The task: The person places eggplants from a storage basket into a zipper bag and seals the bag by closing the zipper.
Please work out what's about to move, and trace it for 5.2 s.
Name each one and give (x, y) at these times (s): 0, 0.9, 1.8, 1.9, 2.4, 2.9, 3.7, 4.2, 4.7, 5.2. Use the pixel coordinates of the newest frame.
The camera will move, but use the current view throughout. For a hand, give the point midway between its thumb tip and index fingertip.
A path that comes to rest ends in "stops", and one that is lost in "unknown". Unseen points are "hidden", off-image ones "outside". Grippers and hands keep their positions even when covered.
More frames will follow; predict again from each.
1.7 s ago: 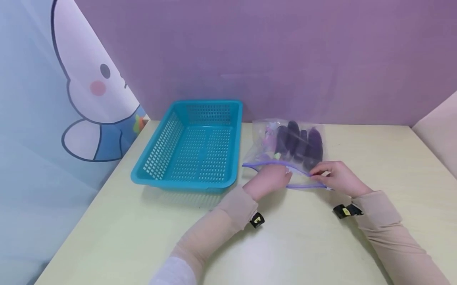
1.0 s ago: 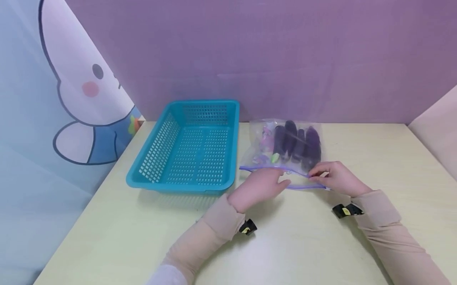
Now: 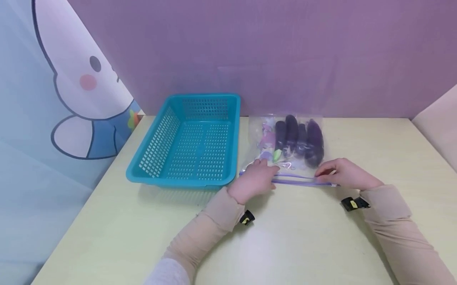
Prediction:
left hand: (277, 179) (270, 185) (269, 185) (269, 184) (287, 176) (311, 164) (327, 172) (331, 172) (332, 174) (333, 174)
right hand: (316, 179) (333, 189) (338, 176) (338, 173) stops

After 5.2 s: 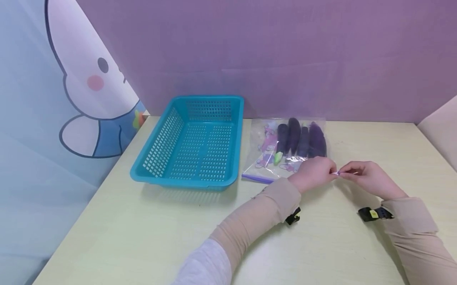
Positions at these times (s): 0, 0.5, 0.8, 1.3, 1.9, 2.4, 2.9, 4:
left hand: (335, 178) (334, 178) (334, 178) (334, 180) (332, 181) (330, 181) (328, 181) (325, 181)

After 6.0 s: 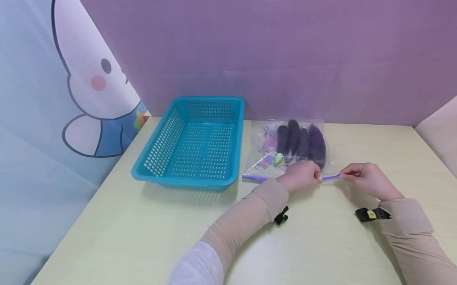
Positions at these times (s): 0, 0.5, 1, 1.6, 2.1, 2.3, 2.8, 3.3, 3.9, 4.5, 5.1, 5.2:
left hand: (318, 183) (316, 183) (315, 183) (313, 183) (312, 182) (311, 182) (308, 181) (305, 181) (303, 181) stops

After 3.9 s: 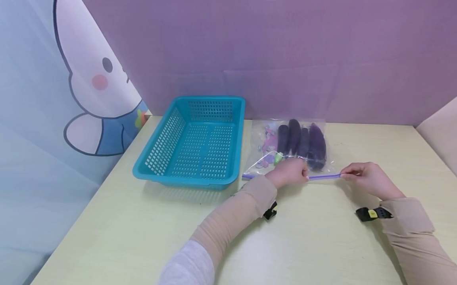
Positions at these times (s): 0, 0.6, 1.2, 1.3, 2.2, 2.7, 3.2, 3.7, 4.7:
left hand: (304, 180) (302, 181) (300, 181) (301, 182) (298, 180) (298, 179) (295, 177) (293, 177) (288, 174)

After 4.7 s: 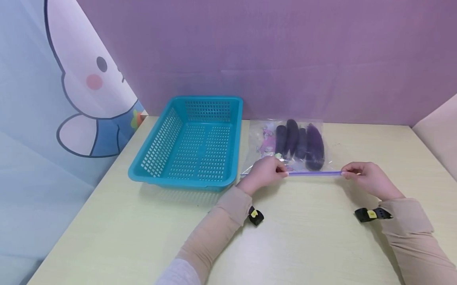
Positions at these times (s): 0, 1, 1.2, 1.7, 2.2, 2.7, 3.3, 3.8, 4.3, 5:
left hand: (287, 175) (282, 173) (281, 173) (280, 171) (278, 170) (276, 170) (273, 167) (270, 165) (265, 162) (263, 161)

